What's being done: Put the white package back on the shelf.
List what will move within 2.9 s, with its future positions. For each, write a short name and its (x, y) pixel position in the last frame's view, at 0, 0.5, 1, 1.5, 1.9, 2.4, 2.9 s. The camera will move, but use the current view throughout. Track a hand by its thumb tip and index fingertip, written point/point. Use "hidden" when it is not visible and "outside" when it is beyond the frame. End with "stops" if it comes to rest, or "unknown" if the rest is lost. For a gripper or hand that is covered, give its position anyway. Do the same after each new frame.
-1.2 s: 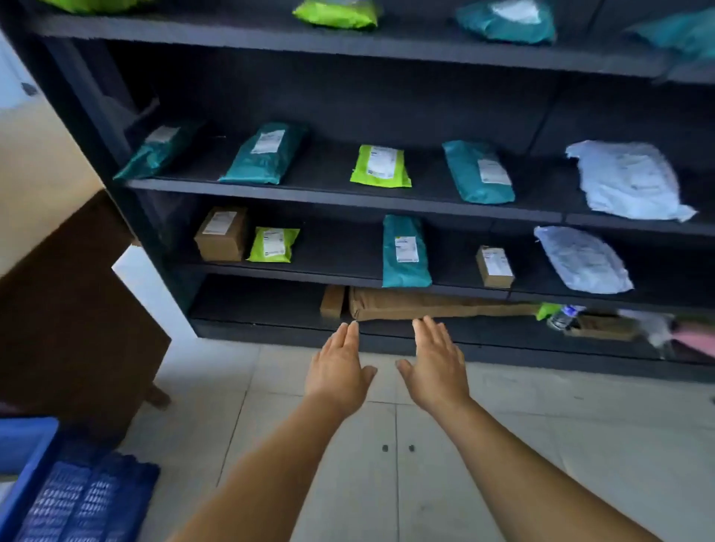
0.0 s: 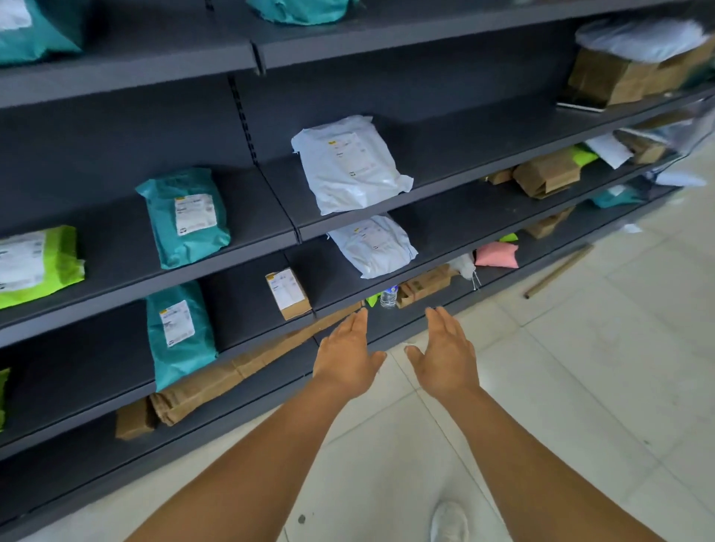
left hand: (384, 348)/(361, 302) (405, 303)/(381, 275) (391, 279)/(367, 261) (390, 275)/(367, 259) (381, 260)/(355, 246) (389, 278)/(372, 268) (382, 270)/(364, 256)
right hand: (409, 340)/(432, 302) (443, 288)/(452, 258) (426, 266)/(431, 247) (418, 261)/(420, 245) (387, 247)/(395, 225) (403, 268)/(403, 249) (393, 259)/(392, 241)

